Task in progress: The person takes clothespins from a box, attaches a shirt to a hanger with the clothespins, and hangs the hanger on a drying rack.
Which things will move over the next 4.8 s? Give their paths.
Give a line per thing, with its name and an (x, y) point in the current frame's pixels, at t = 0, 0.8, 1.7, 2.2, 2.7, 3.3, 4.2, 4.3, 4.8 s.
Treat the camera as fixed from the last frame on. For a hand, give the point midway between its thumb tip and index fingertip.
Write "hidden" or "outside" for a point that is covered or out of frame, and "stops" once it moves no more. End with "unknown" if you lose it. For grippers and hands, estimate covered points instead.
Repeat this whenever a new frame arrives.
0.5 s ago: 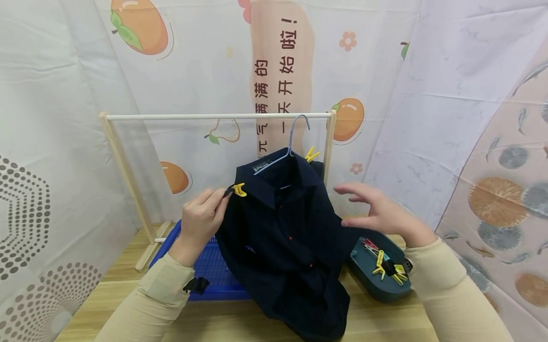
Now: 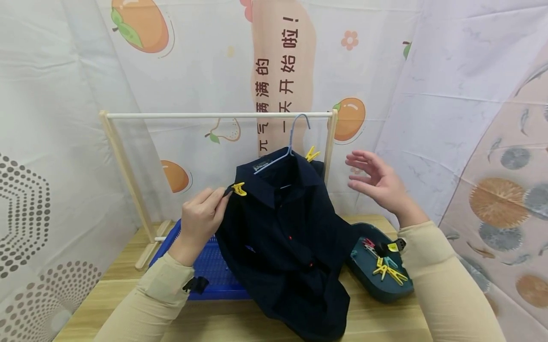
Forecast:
dark navy shirt clipped to a blue hanger with yellow clothespins: (286, 237) (286, 237) (285, 236) (284, 235) (283, 232) (282, 225) (290, 222) stops
left hand: (224, 194) (224, 193) (223, 192) (223, 193) (220, 188) (219, 176) (236, 165) (239, 165) (247, 169)
right hand: (350, 168) (349, 152) (329, 150) stops

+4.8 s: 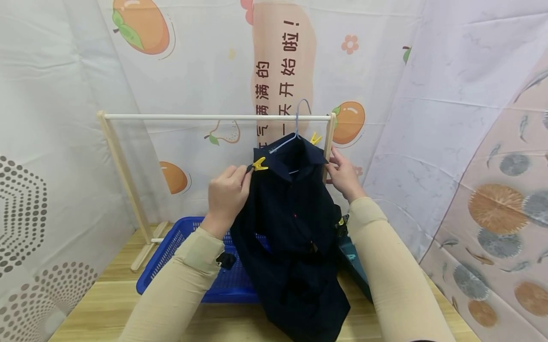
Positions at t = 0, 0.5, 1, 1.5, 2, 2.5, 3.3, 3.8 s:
dark navy shirt clipped to a blue hanger with yellow clothespins: (291, 227) (291, 231) (288, 234) (289, 238) stops
left hand: (246, 171) (248, 178) (242, 186) (254, 194) (251, 194) (248, 196) (244, 192) (228, 184)

